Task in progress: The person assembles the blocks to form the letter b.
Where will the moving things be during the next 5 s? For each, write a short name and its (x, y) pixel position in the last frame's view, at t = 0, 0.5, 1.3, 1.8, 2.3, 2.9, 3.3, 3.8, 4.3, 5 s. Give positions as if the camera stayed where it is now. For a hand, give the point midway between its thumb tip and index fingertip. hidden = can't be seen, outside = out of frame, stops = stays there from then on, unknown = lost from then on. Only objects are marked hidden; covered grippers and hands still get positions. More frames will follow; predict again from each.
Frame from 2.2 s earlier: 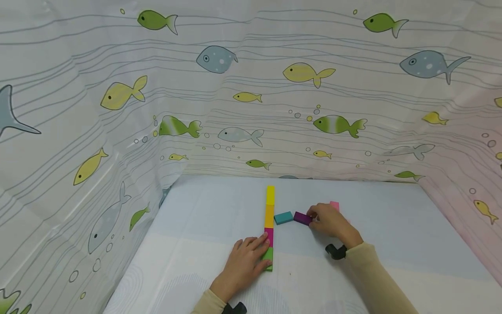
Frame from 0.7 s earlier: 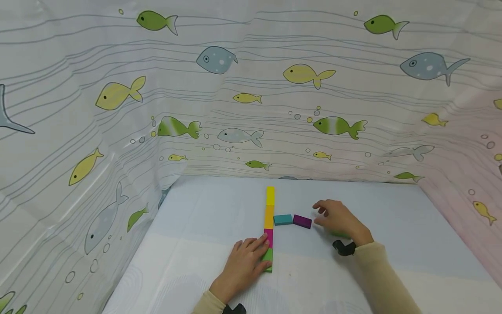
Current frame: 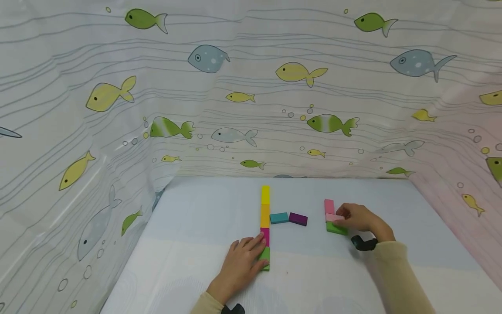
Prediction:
light pink block: (335, 218) (338, 226) (324, 230) (316, 233) stops
right hand: (333, 222) (336, 231) (322, 234) (313, 235) (310, 232) (310, 233) (307, 223) (302, 224) (303, 225) (308, 229)

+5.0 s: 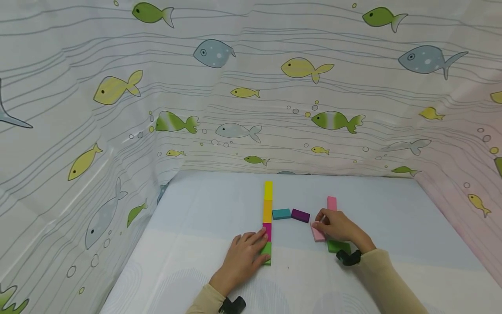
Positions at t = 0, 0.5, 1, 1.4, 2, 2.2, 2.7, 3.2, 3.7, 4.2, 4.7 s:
green block: (339, 247) (339, 247) (339, 247) (339, 247) (339, 247) (339, 247) (339, 247) (333, 257) (310, 256) (290, 253) (283, 253)
right hand: (310, 226) (309, 225) (309, 226) (309, 223) (317, 229) (326, 235) (343, 251) (335, 258) (312, 256) (292, 253) (284, 253)

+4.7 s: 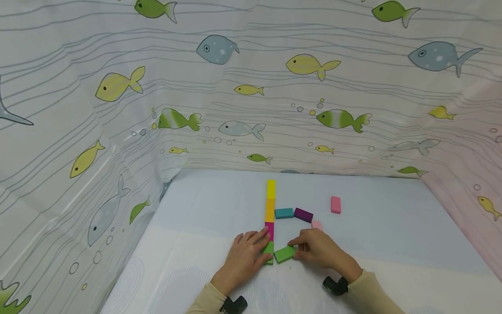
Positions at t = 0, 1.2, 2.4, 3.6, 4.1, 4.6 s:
bright pink block: (336, 205) (336, 205) (336, 205) (346, 223) (347, 239) (335, 252)
right hand: (287, 253) (287, 255) (341, 203) (343, 225) (345, 244) (332, 262)

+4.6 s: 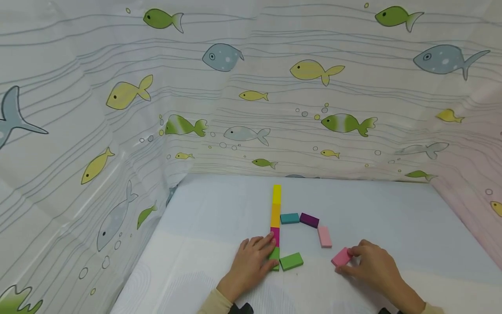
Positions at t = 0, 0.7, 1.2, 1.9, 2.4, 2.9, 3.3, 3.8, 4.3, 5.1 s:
bright pink block: (341, 257) (318, 257) (311, 253) (308, 255) (306, 256) (306, 256) (309, 255) stops
right hand: (339, 267) (315, 268) (307, 265) (294, 258) (292, 265) (292, 266) (297, 262) (298, 263) (321, 235) (321, 236)

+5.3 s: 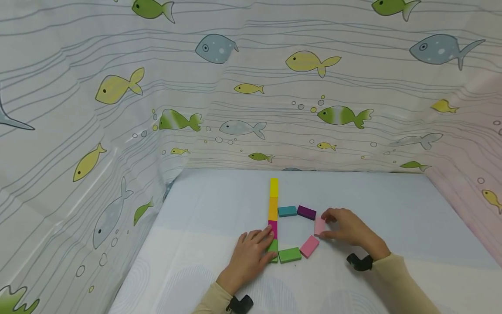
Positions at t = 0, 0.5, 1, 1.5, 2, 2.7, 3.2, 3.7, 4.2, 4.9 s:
right hand: (317, 230) (315, 231) (314, 230) (309, 232) (310, 242) (307, 245) (309, 221) (288, 212) stops

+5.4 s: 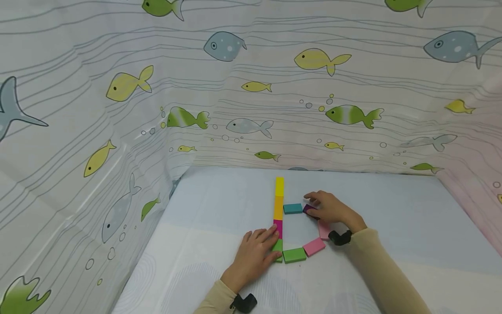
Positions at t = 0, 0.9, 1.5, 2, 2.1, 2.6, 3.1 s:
right hand: (302, 207) (313, 212) (322, 229) (322, 228) (324, 226) (337, 215) (342, 210)

